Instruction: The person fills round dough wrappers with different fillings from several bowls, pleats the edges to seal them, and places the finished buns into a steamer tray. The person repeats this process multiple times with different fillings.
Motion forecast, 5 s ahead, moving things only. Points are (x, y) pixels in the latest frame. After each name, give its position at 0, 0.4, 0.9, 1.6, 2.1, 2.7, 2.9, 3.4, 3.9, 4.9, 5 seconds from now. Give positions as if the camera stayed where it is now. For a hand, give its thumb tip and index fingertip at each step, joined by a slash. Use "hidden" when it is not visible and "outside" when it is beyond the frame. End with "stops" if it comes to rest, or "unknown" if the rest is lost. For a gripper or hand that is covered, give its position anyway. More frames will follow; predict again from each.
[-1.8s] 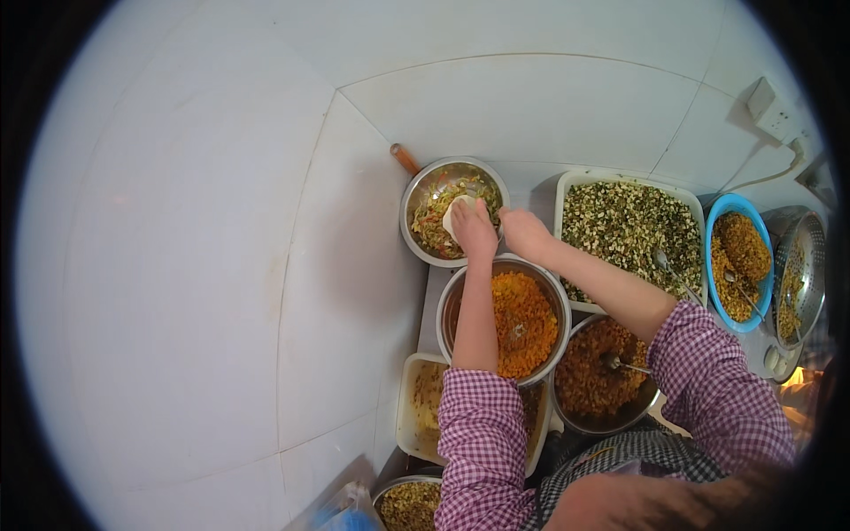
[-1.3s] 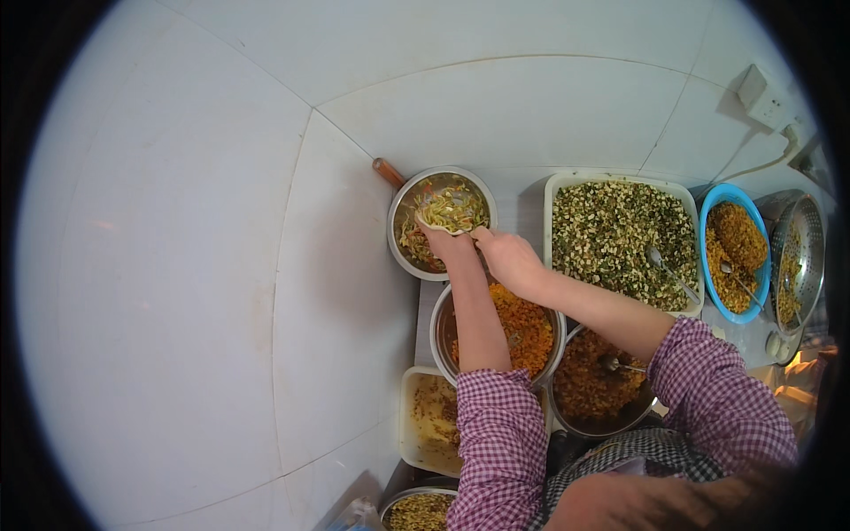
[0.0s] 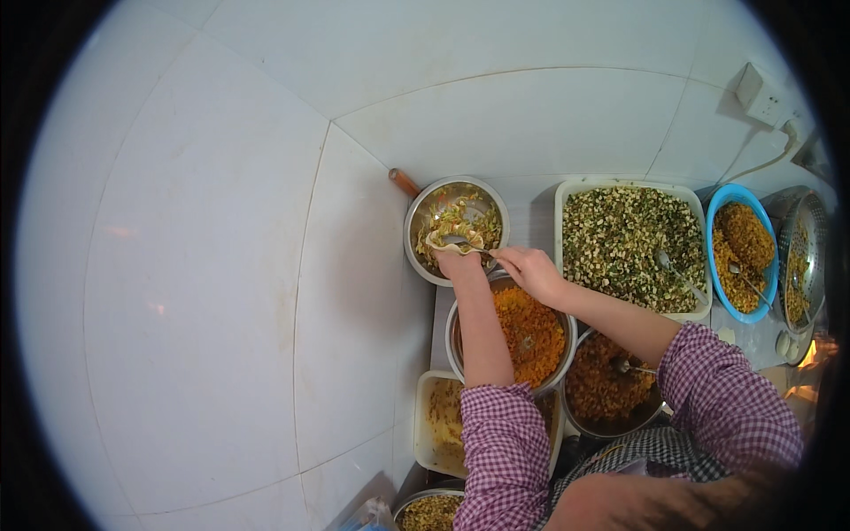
round dough wrapper / vegetable bun: (454, 240) (451, 243) (443, 249) (509, 281) (581, 295) (765, 290) (788, 294) (792, 309) (807, 312) (811, 326) (810, 326)
metal spoon: (475, 248) (479, 245) (488, 218) (474, 251) (474, 251) (474, 251) (474, 251) hidden hidden hidden hidden
left hand: (428, 237)/(438, 224) (424, 235)/(435, 218) (413, 239)/(422, 223) (475, 270)/(492, 256) (551, 286)/(567, 267) (752, 279)/(754, 265) (779, 287)/(771, 269) (789, 293)/(785, 282) (800, 316)/(790, 286) (803, 339)/(803, 304) (803, 340)/(802, 304)
right hand: (497, 258)/(492, 250) (513, 247)/(506, 250) (510, 220)/(511, 218) (514, 223)/(499, 245) (622, 265)/(605, 281) (782, 310)/(775, 260) (797, 329)/(799, 267) (802, 313)/(796, 263) (823, 309)/(826, 289) (824, 332)/(825, 325) (823, 334)/(824, 325)

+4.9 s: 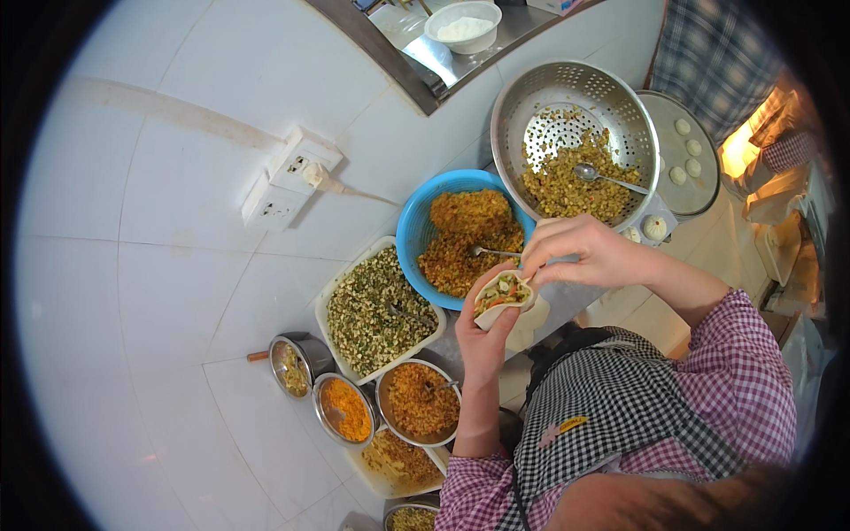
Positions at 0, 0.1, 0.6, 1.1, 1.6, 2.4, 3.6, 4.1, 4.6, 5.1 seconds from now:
left hand: (519, 307)/(498, 268) (521, 308)/(498, 268) (526, 313)/(506, 274) (532, 312)/(505, 265) (536, 302)/(507, 256) (537, 294)/(507, 245) (539, 290)/(509, 248) (490, 298)/(491, 257) (480, 293)/(494, 257) (488, 294)/(488, 255)
right hand: (538, 286)/(534, 277) (536, 291)/(531, 279) (536, 295)/(531, 285) (536, 291)/(532, 282) (532, 289)/(525, 278) (526, 275)/(523, 264) (522, 288)/(518, 274) (520, 268)/(517, 260) (521, 282)/(518, 267) (522, 290)/(521, 277)

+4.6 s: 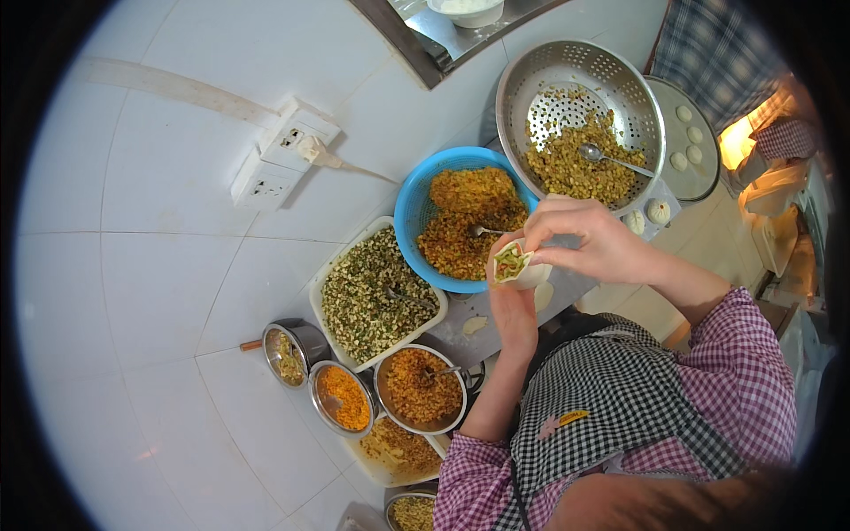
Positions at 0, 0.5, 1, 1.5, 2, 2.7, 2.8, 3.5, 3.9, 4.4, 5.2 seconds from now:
round dough wrapper / vegetable bun: (518, 265) (520, 267) (526, 270) (524, 266) (527, 266) (526, 272) (526, 272) (529, 273) (535, 280) (529, 276) (505, 285)
left hand: (490, 273)/(503, 236) (499, 275)/(497, 233) (513, 269)/(515, 235) (506, 262)/(510, 232) (513, 270)/(505, 229) (514, 272)/(517, 235) (514, 271)/(517, 235) (499, 283)/(512, 232) (513, 293)/(516, 232) (499, 298)/(497, 233) (467, 278)/(494, 248)
right hand: (536, 262)/(532, 246) (537, 271)/(536, 256) (538, 265)/(538, 252) (535, 271)/(537, 256) (540, 267)/(540, 255) (541, 270)/(538, 259) (540, 273)/(537, 261) (538, 272)/(539, 262) (541, 275)/(543, 264) (534, 277)/(536, 263) (503, 332)/(498, 244)

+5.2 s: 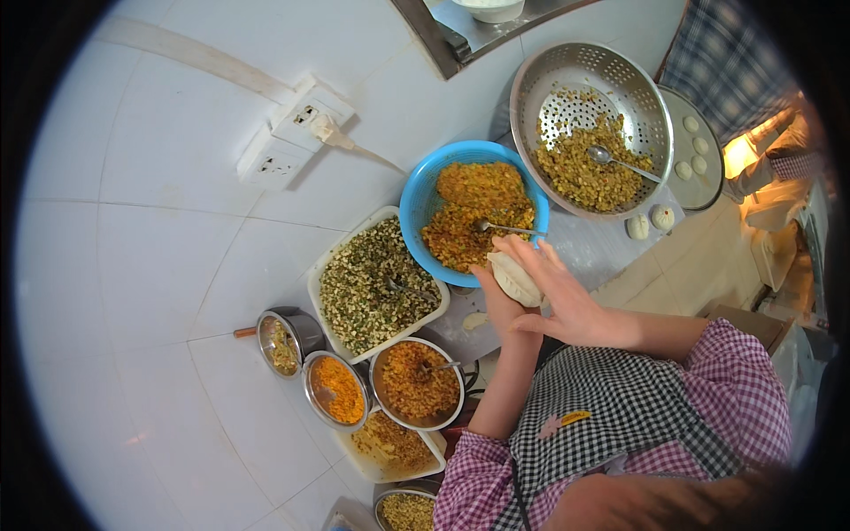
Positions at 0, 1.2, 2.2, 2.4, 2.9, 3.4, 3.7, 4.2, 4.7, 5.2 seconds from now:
round dough wrapper / vegetable bun: (514, 279) (501, 269) (486, 319) (461, 349) (389, 395) (379, 387) (374, 384) (393, 403) stops
left hand: (474, 270)/(502, 243) (454, 274)/(484, 242) (447, 329)/(463, 285) (433, 362)/(438, 319) (375, 392)/(374, 368) (378, 385)/(366, 371) (354, 386)/(364, 366) (379, 406)/(381, 391) (385, 414)/(387, 398) (384, 414)/(384, 399)
right hand: (511, 326)/(511, 235) (521, 269)/(524, 256) (477, 317)/(462, 311) (452, 348)/(442, 344) (369, 394)/(365, 389) (353, 418)/(342, 415) (314, 386)/(302, 379) (297, 339)/(298, 336) (292, 326)/(291, 322) (290, 323)/(291, 317)

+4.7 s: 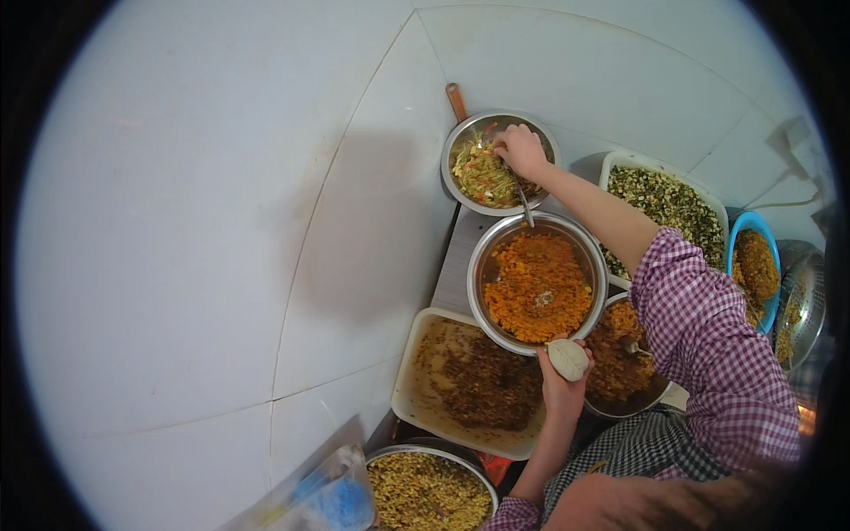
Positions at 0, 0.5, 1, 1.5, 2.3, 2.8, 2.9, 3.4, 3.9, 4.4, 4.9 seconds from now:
round dough wrapper / vegetable bun: (567, 358) (566, 357) (565, 361) (577, 366) (688, 357) (793, 347) (803, 344) (819, 352) (819, 351) hidden (816, 370)
left hand: (537, 350)/(565, 336) (539, 350)/(567, 335) (540, 352)/(565, 339) (547, 353)/(571, 340) (597, 330)/(630, 316) (697, 310)/(710, 300) (714, 306)/(723, 298) (763, 305)/(770, 315) (765, 307)/(767, 315) (777, 325)/(774, 338) (772, 334)/(769, 348)
right hand: (497, 153)/(499, 149) (494, 148)/(497, 145) (496, 139)/(500, 140) (528, 156)/(529, 150) (664, 340)/(661, 335) (739, 339)/(737, 332) (749, 337)/(749, 331) (780, 335)/(777, 333) (781, 356)/(789, 344) (783, 362)/(784, 361) (777, 369)/(778, 370)

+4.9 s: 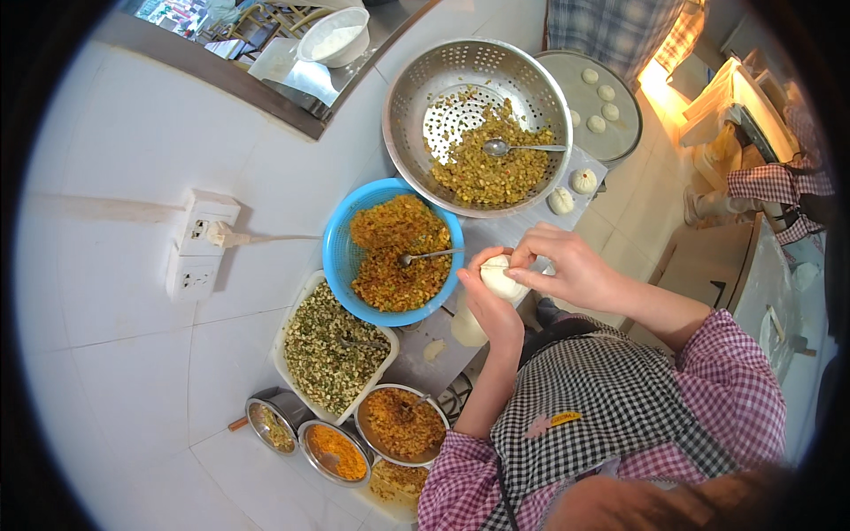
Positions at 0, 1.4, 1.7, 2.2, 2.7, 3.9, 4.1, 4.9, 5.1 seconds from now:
round dough wrapper / vegetable bun: (502, 276) (535, 252) (532, 251) (531, 249) (545, 248) (545, 248) (545, 248) (545, 248) hidden
round dough wrapper: (471, 316) (471, 316) (471, 316) (471, 316) (487, 310) (472, 373) (481, 372) (428, 439) (411, 454)
left hand: (457, 272)/(499, 251) (520, 306)/(534, 301) (526, 310)/(540, 305) (516, 324)/(535, 314) (503, 339)/(519, 326) (469, 332)/(469, 312) (467, 333)/(463, 317) (435, 407)/(426, 390) (424, 414)/(417, 404)
right hand: (518, 277)/(527, 269) (545, 272)/(524, 254) (525, 259)/(524, 247) (529, 250)/(531, 244) (505, 296)/(507, 282) (466, 341)/(462, 335) (461, 352)/(460, 343) (410, 399)/(408, 386) (380, 407)/(383, 398)

